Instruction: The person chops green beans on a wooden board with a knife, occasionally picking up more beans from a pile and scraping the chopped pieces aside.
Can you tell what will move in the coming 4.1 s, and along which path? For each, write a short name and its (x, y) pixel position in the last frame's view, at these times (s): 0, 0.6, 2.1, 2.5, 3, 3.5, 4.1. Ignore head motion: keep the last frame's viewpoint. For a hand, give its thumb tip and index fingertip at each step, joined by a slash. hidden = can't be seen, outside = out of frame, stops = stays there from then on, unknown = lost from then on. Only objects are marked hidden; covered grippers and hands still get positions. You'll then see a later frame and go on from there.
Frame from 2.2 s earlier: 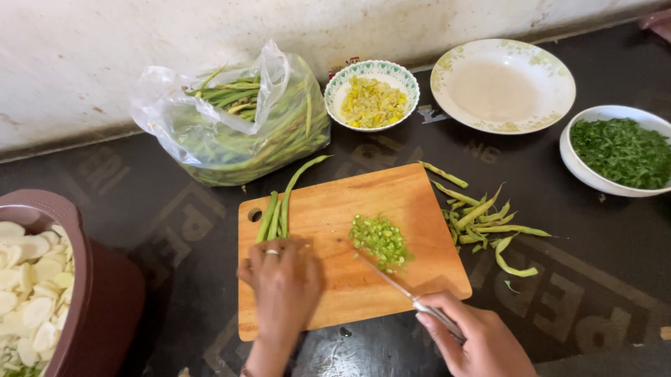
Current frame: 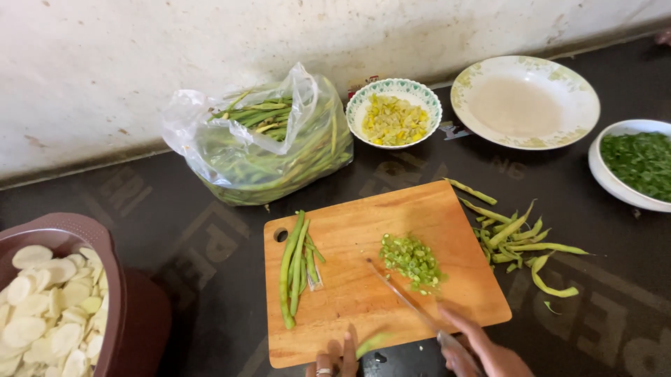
kitchen knife: (425, 317) (384, 348) (345, 297) (441, 257) (406, 327) (377, 330) (363, 320)
long green bean: (365, 348) (356, 335) (292, 331) (298, 329) (327, 345) (334, 352) (336, 355)
left hand: (333, 344)/(346, 335) (350, 349)/(350, 342) (299, 359)/(278, 330) (309, 348)/(298, 325) (292, 362)/(294, 353) (302, 376)/(307, 369) outside/(327, 364)
right hand: (454, 359)/(446, 309) outside/(411, 363) (357, 323)/(369, 310) (450, 294)/(455, 283) (427, 353)/(423, 319) (411, 372)/(395, 339) (395, 365)/(370, 327)

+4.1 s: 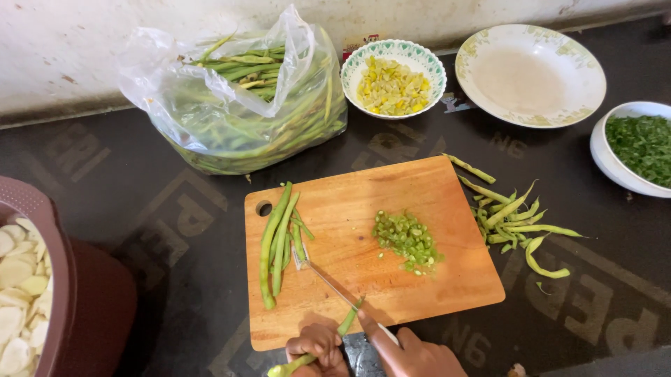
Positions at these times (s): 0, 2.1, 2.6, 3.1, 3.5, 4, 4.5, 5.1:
kitchen knife: (356, 307) (529, 234) (456, 269) (395, 292) (391, 297) stops
long green bean: (327, 342) (352, 309) (356, 280) (349, 293) (348, 297) stops
left hand: (297, 369)/(317, 352) (349, 317)/(339, 306) (350, 294)/(351, 266) (356, 287)/(347, 272) (358, 281)/(357, 273) stops
right hand: (390, 352)/(364, 314) (560, 240)/(504, 232) (490, 272)/(459, 286) (409, 319)/(410, 305) (411, 327)/(410, 317) (410, 326)/(407, 314) (404, 317)/(400, 305) (404, 324)/(400, 306)

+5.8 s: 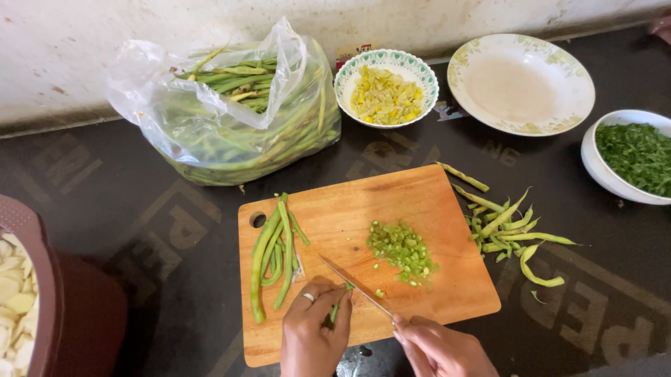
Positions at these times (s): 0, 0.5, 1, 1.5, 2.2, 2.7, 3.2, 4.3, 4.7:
kitchen knife: (383, 308) (355, 291) (394, 315) (366, 295) (391, 317) (383, 315) (364, 303) (369, 311) (357, 302)
left hand: (346, 297)/(343, 290) (345, 296)/(343, 290) (347, 296)/(341, 292) (346, 297)/(343, 291) (346, 297)/(341, 291) (347, 297)/(341, 292) (347, 299)/(341, 293) (345, 300)/(338, 304) (345, 301)/(339, 303)
right hand: (397, 333)/(401, 329) (373, 325)/(366, 302) (416, 345)/(413, 331) (381, 326)/(377, 311) (410, 346)/(409, 334) (400, 343)/(397, 329) (386, 337)/(380, 314) (390, 345)/(383, 325) (381, 338)/(374, 315)

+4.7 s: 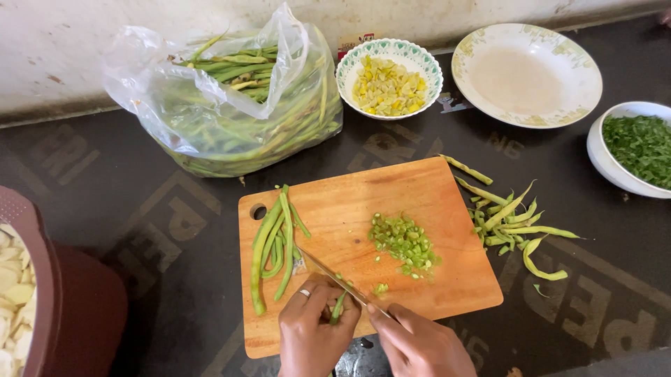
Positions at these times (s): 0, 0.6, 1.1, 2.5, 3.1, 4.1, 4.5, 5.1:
kitchen knife: (358, 296) (376, 310) (352, 295) (353, 292) (378, 311) (356, 299) (378, 306) (385, 300)
right hand: (382, 332)/(375, 309) (396, 344)/(390, 327) (369, 319)/(365, 302) (367, 321)/(367, 305) (392, 340)/(394, 324) (373, 328)/(366, 307) (395, 335)/(394, 322) (411, 335)/(409, 320)

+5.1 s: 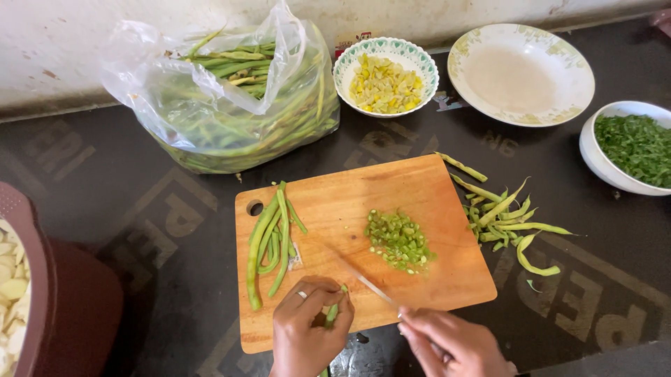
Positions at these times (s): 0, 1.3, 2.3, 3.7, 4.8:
kitchen knife: (383, 295) (357, 295) (358, 303) (368, 307) (369, 306)
right hand: (408, 330)/(406, 315) (377, 328)/(375, 314) (375, 330)/(376, 318) (387, 340)/(381, 321) (400, 342)/(391, 324)

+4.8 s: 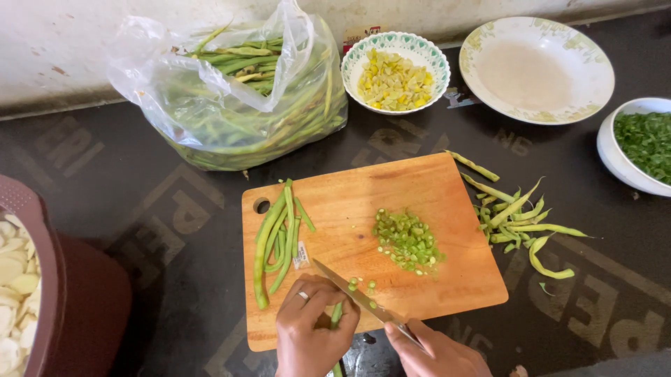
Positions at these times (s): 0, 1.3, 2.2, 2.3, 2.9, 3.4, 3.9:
kitchen knife: (373, 308) (359, 298) (370, 307) (366, 304) (373, 302) (359, 301) (357, 298)
right hand: (404, 345)/(396, 327) (374, 325)/(369, 303) (385, 332)/(389, 332) (382, 331)/(383, 321) (390, 331)/(389, 318) (382, 332)/(376, 316) (372, 326)/(367, 309)

